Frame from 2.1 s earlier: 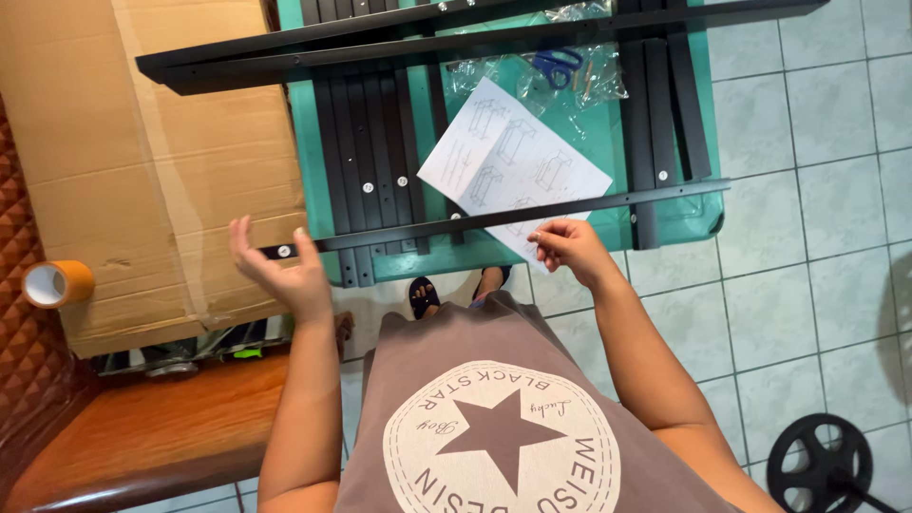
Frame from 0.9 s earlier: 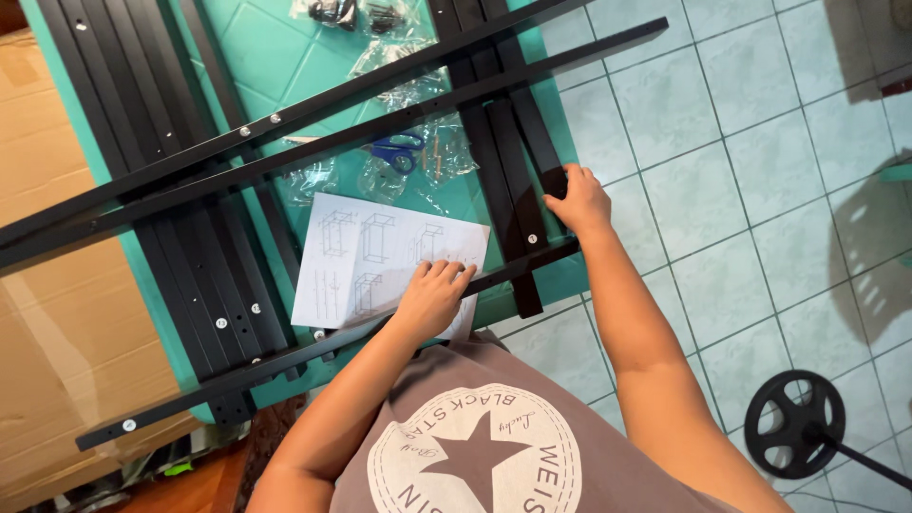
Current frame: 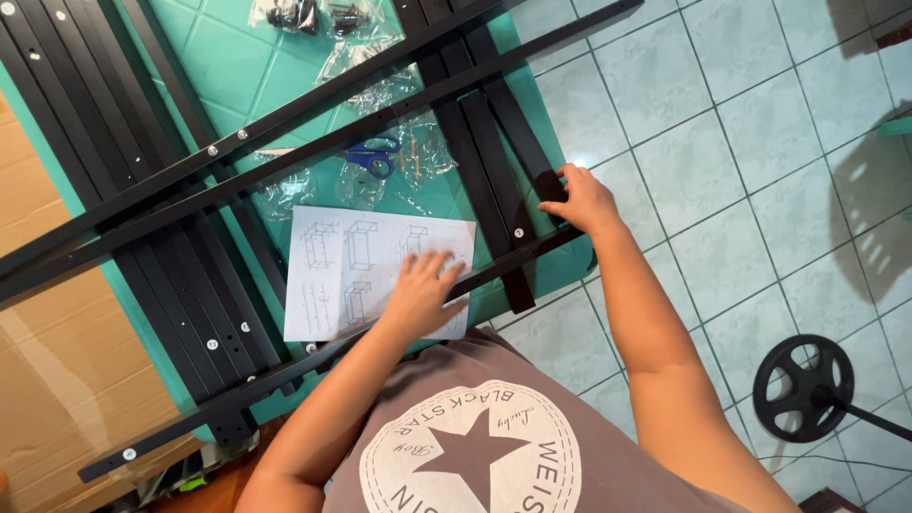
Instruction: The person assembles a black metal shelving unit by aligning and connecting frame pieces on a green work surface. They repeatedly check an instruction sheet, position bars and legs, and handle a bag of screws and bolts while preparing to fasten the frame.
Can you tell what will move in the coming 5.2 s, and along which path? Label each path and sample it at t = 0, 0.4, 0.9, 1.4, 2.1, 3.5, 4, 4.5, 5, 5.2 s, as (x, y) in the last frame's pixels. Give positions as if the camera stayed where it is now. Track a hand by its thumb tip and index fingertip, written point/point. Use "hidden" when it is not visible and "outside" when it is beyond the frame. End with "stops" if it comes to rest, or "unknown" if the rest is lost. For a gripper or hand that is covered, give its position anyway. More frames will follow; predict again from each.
short black metal bar: hidden (463, 3) (463, 3) outside outside (384, 262) (184, 456) outside outside outside
short black metal bar: (520, 135) (520, 128) (517, 135) (528, 167) stops
left hand: (460, 302)/(459, 267) (368, 161)/(375, 117) (366, 150)/(378, 103) (374, 126)/(354, 83) (377, 120)/(355, 79) (421, 223)/(436, 209) (299, 343)/(311, 315) (242, 412)/(248, 399) (239, 452)/(227, 442) (235, 454)/(219, 432)
right hand: (542, 208)/(561, 176) (557, 201)/(569, 173) (548, 207)/(565, 177) (465, 17)/(472, 1) outside (456, 256)/(414, 259) (334, 369)/(325, 327) (297, 382)/(274, 372) (311, 368)/(277, 376) (313, 375)/(281, 377)

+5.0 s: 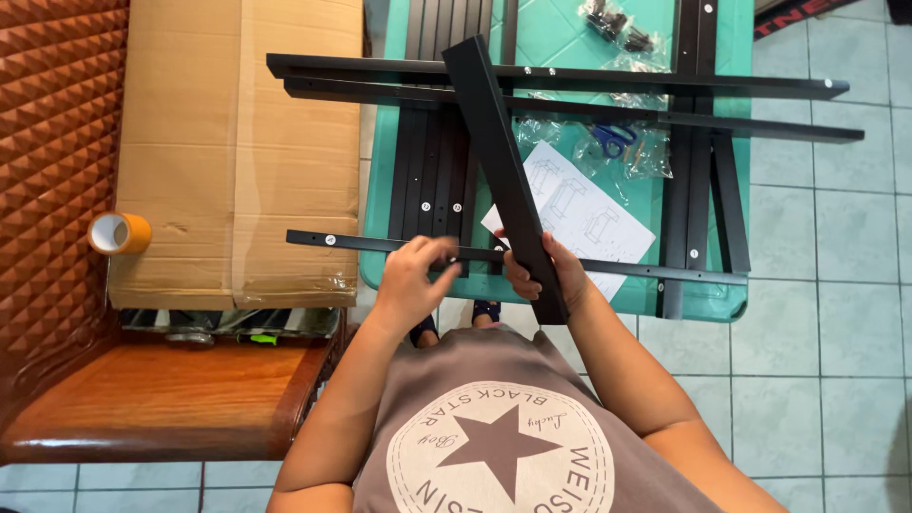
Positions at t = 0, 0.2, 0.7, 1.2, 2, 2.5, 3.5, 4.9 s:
short black metal bar: (506, 182) (506, 183) (479, 206) (487, 223) (435, 234) (469, 248) (528, 240) (477, 241)
left hand: (458, 264)/(446, 254) (465, 259)/(462, 236) (490, 231)/(455, 157) (510, 262)/(496, 207) (358, 201)/(334, 184) (403, 209)/(382, 200) (442, 208)/(422, 185) (415, 161)/(403, 151)
right hand: (552, 229)/(497, 232) (553, 234)/(496, 236) (532, 247)/(513, 208) (511, 223)/(495, 182) (482, 276)/(483, 235) (510, 297)/(515, 260) (583, 275)/(558, 252) (507, 246)/(488, 256)

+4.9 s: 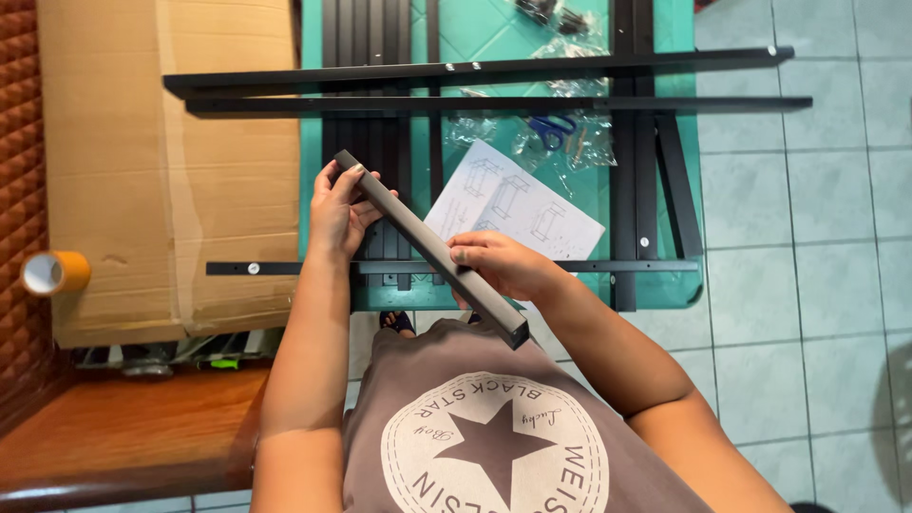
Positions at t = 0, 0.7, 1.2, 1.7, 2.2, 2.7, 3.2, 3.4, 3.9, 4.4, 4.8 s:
long black metal bar with end holes: (449, 266) (449, 266) (467, 268) (441, 270) (405, 286) (390, 302) (395, 312) (395, 310) (383, 288) (394, 282) (371, 282)
short black metal bar: (428, 247) (413, 247) (399, 265) (375, 279) (341, 275) (350, 272) (357, 277) (357, 278) (359, 273) (356, 276) (306, 275)
left hand: (355, 170)/(344, 158) (329, 247)/(323, 237) (262, 258)/(261, 254) (281, 261)/(278, 253) (294, 302)/(284, 283) (269, 330)/(249, 308) (262, 353)/(232, 332) (261, 351)/(235, 328) (283, 295)/(278, 280) (284, 293)/(277, 273) (263, 299)/(259, 279)
right hand: (455, 252)/(439, 263) (439, 247)/(419, 265) (420, 267)/(395, 285) (392, 295)/(372, 299) (368, 296)/(347, 297) (410, 313)/(365, 315) (428, 344)/(372, 334) (426, 341)/(372, 332) (406, 317)/(368, 307) (390, 312)/(361, 305) (332, 314)/(315, 303)

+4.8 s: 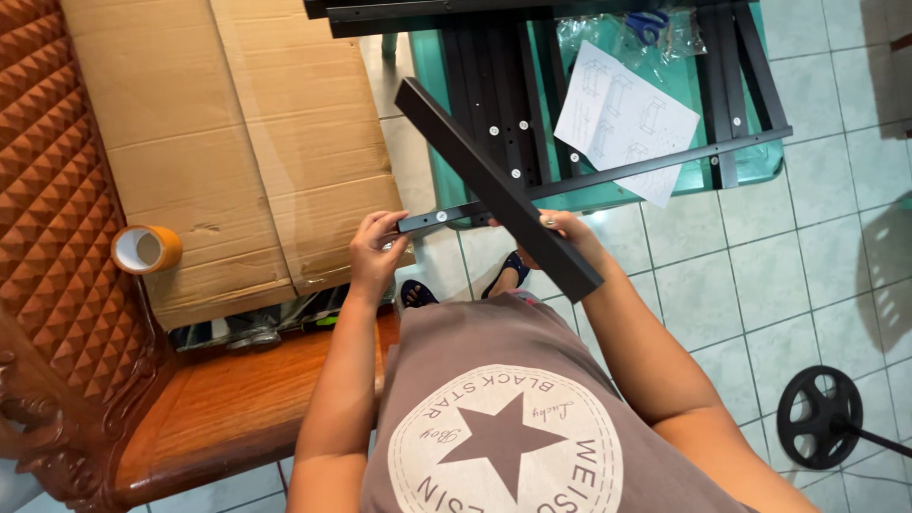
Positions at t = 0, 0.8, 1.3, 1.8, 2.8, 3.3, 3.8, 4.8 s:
long black metal bar with end holes: (601, 177) (633, 219) (597, 238) (660, 243) (638, 242) (633, 238) (614, 224) (544, 159)
short black metal bar: (499, 188) (508, 177) (531, 178) (584, 180) (698, 157) (718, 154) (766, 114) (755, 58)
left hand: (411, 233)/(406, 212) (473, 260)/(460, 233) (527, 256)/(525, 228) (585, 260)/(592, 245) (631, 259)/(611, 255) (627, 259)/(611, 251) (619, 236)/(615, 214) (561, 170)/(564, 157)
right hand: (548, 218)/(495, 221) (530, 236)/(517, 214) (557, 234)/(539, 214) (620, 242)/(597, 219) (706, 209)/(715, 179) (735, 194)/(716, 180) (773, 161)/(748, 162) (772, 95)/(745, 93)

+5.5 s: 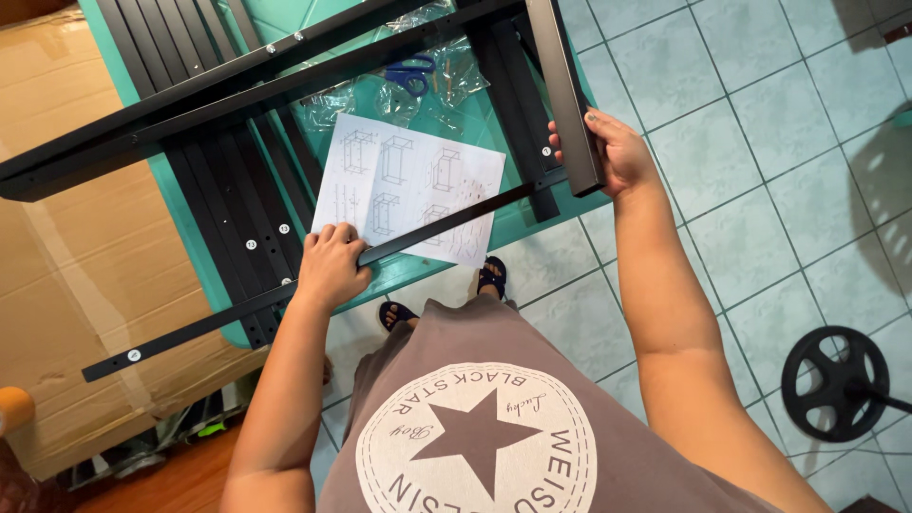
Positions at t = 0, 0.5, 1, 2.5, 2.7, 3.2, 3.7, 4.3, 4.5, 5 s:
long black metal bar with end holes: (346, 264) (345, 272) (359, 281) (348, 286) (338, 290) (340, 291) (323, 301) stops
short black metal bar: (561, 78) (579, 91) (606, 108) (595, 91) (589, 95) (506, 113) (470, 166) (476, 130) stops
white instruction sheet: (408, 188) (408, 188) (408, 188) (408, 188) (408, 188) (408, 188) (408, 188) (408, 188) (413, 215) (412, 214)
left hand: (362, 270)/(364, 252) (413, 265)/(402, 237) (417, 270)/(431, 235) (417, 278)/(429, 245) (421, 277)/(429, 245) (426, 275)/(426, 242) (435, 277)/(421, 241) (370, 245)/(324, 223) (372, 244)/(311, 221) (370, 250)/(314, 221)
right hand: (592, 114)/(566, 110) (609, 126)/(581, 119) (637, 150)/(607, 143) (602, 139)/(596, 110) (597, 142)/(587, 114) (575, 166)/(562, 136) (546, 180)/(534, 156) (549, 164)/(544, 144) stops

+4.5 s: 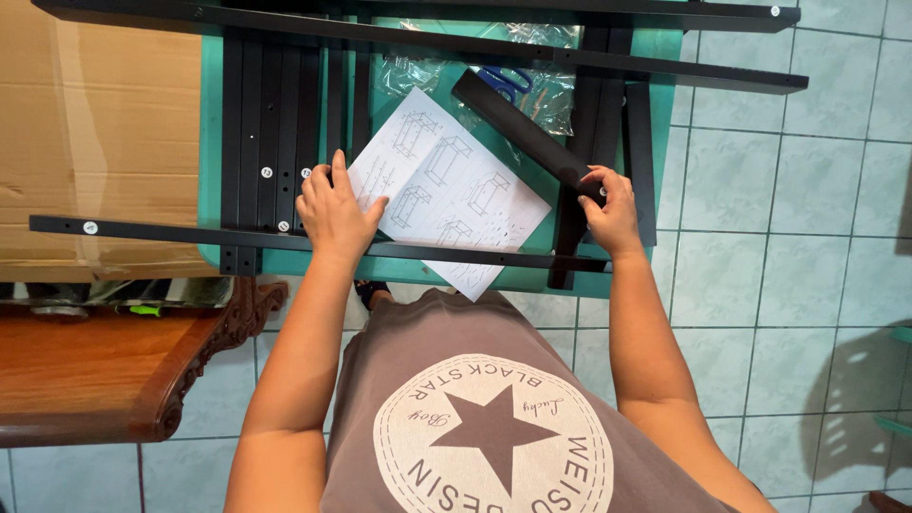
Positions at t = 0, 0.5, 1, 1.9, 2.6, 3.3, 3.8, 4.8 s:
white instruction sheet: (442, 194) (440, 192) (412, 161) (415, 172) (405, 175) (400, 174) (400, 179) (406, 172)
left hand: (384, 201)/(334, 152) (378, 206)/(336, 154) (356, 145)/(344, 146) (323, 164)/(279, 125) (311, 157)/(263, 120) stops
right hand: (582, 201)/(585, 182) (580, 199)/(583, 181) (574, 193)/(580, 172) (564, 146)/(570, 150) (549, 149)/(559, 155) stops

